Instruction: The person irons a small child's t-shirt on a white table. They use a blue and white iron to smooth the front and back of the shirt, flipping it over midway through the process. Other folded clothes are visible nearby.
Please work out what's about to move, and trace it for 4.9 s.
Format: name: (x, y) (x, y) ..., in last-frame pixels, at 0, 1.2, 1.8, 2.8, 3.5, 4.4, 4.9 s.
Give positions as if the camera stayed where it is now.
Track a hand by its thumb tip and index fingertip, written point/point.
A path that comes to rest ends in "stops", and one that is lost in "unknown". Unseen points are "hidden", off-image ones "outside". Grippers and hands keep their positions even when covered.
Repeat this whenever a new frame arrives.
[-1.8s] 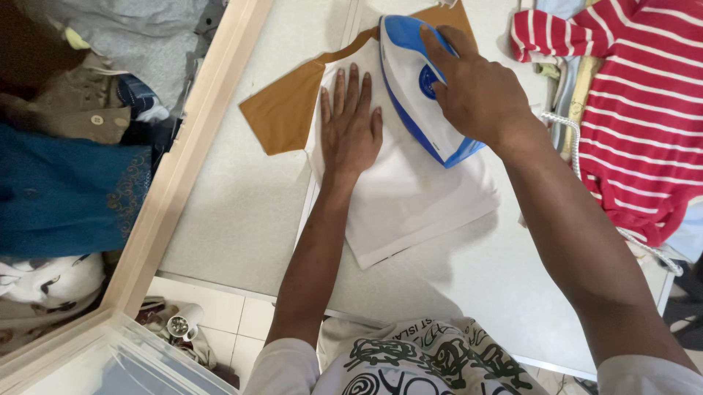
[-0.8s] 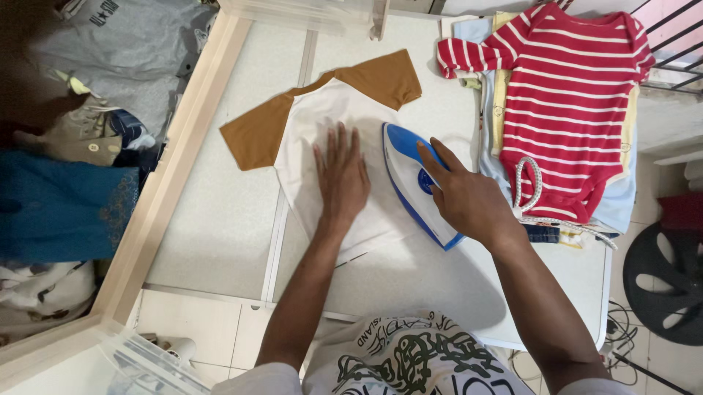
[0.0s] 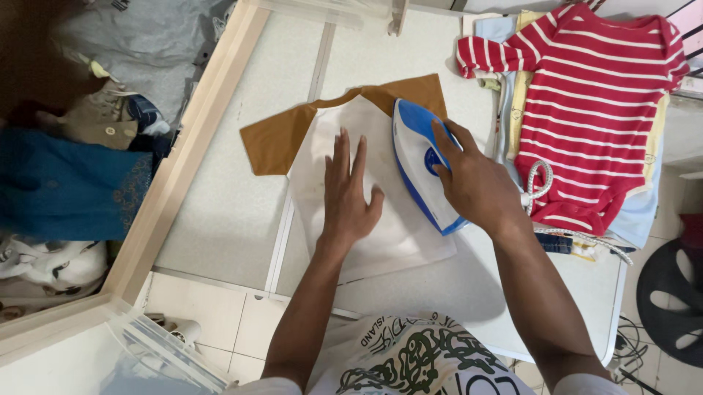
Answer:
blue and white iron: (431, 167) (448, 126) (402, 140) (447, 112) (410, 144) (466, 130) (366, 163)
left hand: (377, 191)/(361, 140) (388, 146)/(372, 112) (372, 150)/(362, 108) (380, 148)/(376, 117) (376, 148)/(370, 109) (378, 144)/(377, 114) (331, 157)/(322, 128)
right hand: (435, 168)/(436, 124) (456, 125)/(455, 77) (400, 140)/(396, 95) (458, 95)/(449, 54) (418, 134)/(401, 93) (471, 116)/(467, 78) (368, 154)/(350, 119)

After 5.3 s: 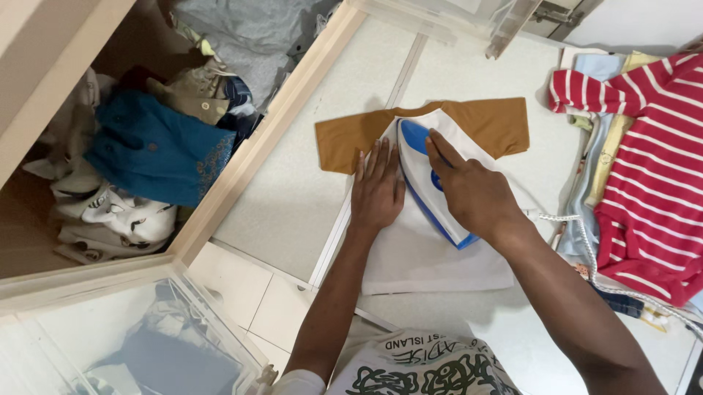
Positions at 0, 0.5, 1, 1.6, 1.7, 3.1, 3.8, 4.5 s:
blue and white iron: (437, 183) (499, 167) (551, 159) (448, 182) (444, 188) (497, 194) (469, 209) (496, 231)
left hand: (400, 179)/(392, 146) (407, 180)/(400, 149) (409, 179)/(402, 147) (407, 171)/(394, 137) (408, 170)/(396, 136) (407, 168)/(397, 140) (427, 235)/(420, 197) (412, 233)/(407, 201)
right hand: (448, 184)/(430, 142) (525, 167)/(507, 121) (576, 158)/(576, 109) (456, 192)/(457, 147) (451, 197)/(449, 151) (519, 212)/(504, 167) (494, 228)/(470, 187) (521, 250)/(509, 208)

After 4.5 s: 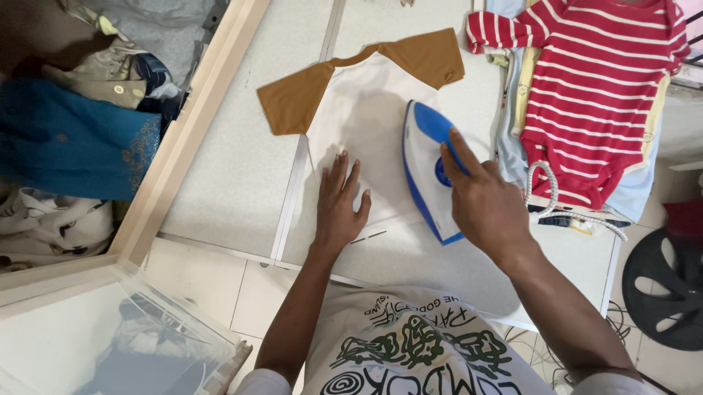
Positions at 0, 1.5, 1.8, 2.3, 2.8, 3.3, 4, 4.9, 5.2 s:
blue and white iron: (438, 172) (362, 115) (356, 122) (368, 162) (374, 205) (365, 177) (341, 124) (404, 128) (396, 125)
left hand: (366, 193)/(357, 162) (328, 151)/(311, 125) (327, 137)/(315, 110) (329, 142)/(316, 113) (320, 142)/(315, 115) (320, 146)/(306, 122) (317, 142)/(303, 122) (319, 148)/(304, 125) (373, 176)/(358, 151)
right hand: (462, 185)/(446, 148) (359, 112)/(354, 80) (369, 124)/(344, 85) (390, 168)/(358, 134) (408, 212)/(367, 187) (379, 177)/(365, 141) (357, 126)/(333, 84) (409, 127)/(402, 81) (396, 127)/(386, 81)

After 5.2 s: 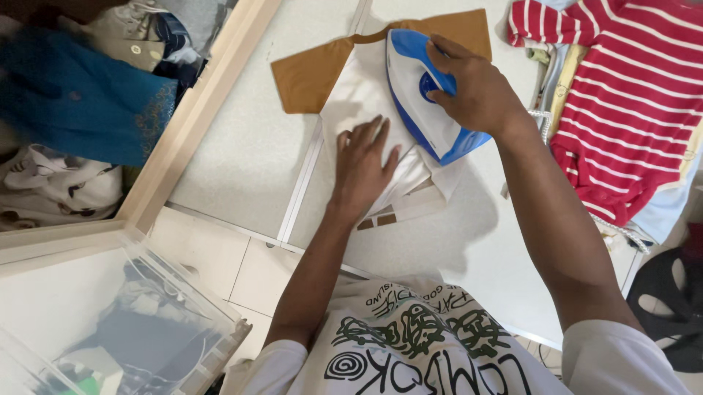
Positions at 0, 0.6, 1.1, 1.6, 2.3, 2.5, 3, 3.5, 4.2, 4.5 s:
blue and white iron: (432, 97) (429, 85) (432, 84) (436, 80) (432, 78) (431, 79) (457, 98) (466, 132) (398, 204) (406, 209)
small white t-shirt with brown sleeves: (390, 121) (395, 121) (399, 119) (407, 117) (404, 114) (396, 120) stops
left hand: (397, 150)/(385, 123) (421, 173)/(420, 167) (447, 188)/(447, 158) (463, 176)/(450, 173) (496, 195)/(488, 190) (434, 156)/(428, 148) (400, 162)/(393, 125) (385, 175)/(388, 146) (332, 169)/(344, 155) (328, 172)/(340, 162)
right hand: (431, 100)/(428, 47) (431, 83)/(423, 29) (433, 83)/(423, 28) (440, 78)/(430, 27) (433, 77)/(427, 25) (431, 79)/(425, 26) (472, 98)/(455, 47) (478, 136)/(460, 98) (433, 207)/(375, 210) (438, 211)/(385, 214)

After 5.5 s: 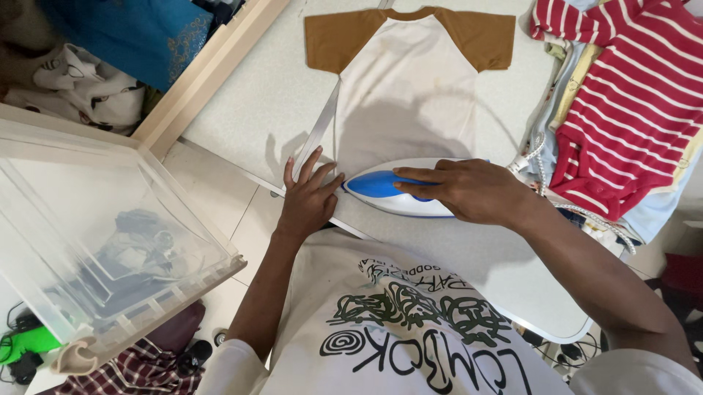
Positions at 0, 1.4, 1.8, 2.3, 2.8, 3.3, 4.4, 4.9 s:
blue and white iron: (413, 188) (462, 200) (484, 206) (500, 215) (499, 191) (497, 172) (437, 146) (401, 113)
left hand: (330, 193)/(344, 179) (369, 208)/(370, 180) (390, 193)/(386, 177) (437, 187)/(443, 152) (442, 201)/(453, 179) (439, 207)/(454, 187) (372, 192)/(370, 171) (366, 210)/(367, 192)
right hand: (437, 198)/(399, 188) (493, 219)/(448, 192) (510, 214)/(482, 185) (514, 226)/(514, 184) (511, 205)/(526, 162) (504, 178)/(517, 139) (448, 150)/(449, 108) (409, 114)/(404, 75)

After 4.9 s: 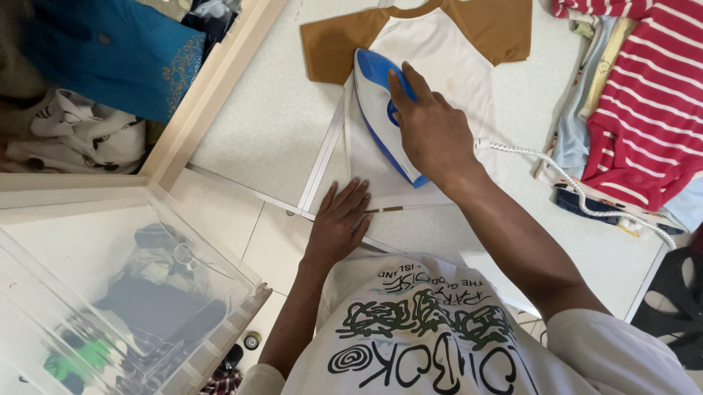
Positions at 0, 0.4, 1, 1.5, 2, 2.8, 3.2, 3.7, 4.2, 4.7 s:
blue and white iron: (393, 116) (387, 105) (379, 64) (381, 126) (387, 126) (394, 99) (394, 120) (370, 151) (376, 103) (393, 56)
left hand: (369, 216)/(368, 197) (358, 143)/(354, 119) (350, 113)/(350, 77) (343, 100)/(334, 66) (413, 114)/(387, 58) (422, 101)/(384, 43) (383, 133)/(389, 73) (363, 158)/(355, 109) (377, 103)/(372, 51) (398, 47)/outside
right hand: (402, 116)/(392, 76) (394, 101)/(388, 58) (378, 59)/(379, 7) (401, 109)/(401, 75) (425, 73)/(447, 29) (437, 67)/(470, 29) stops

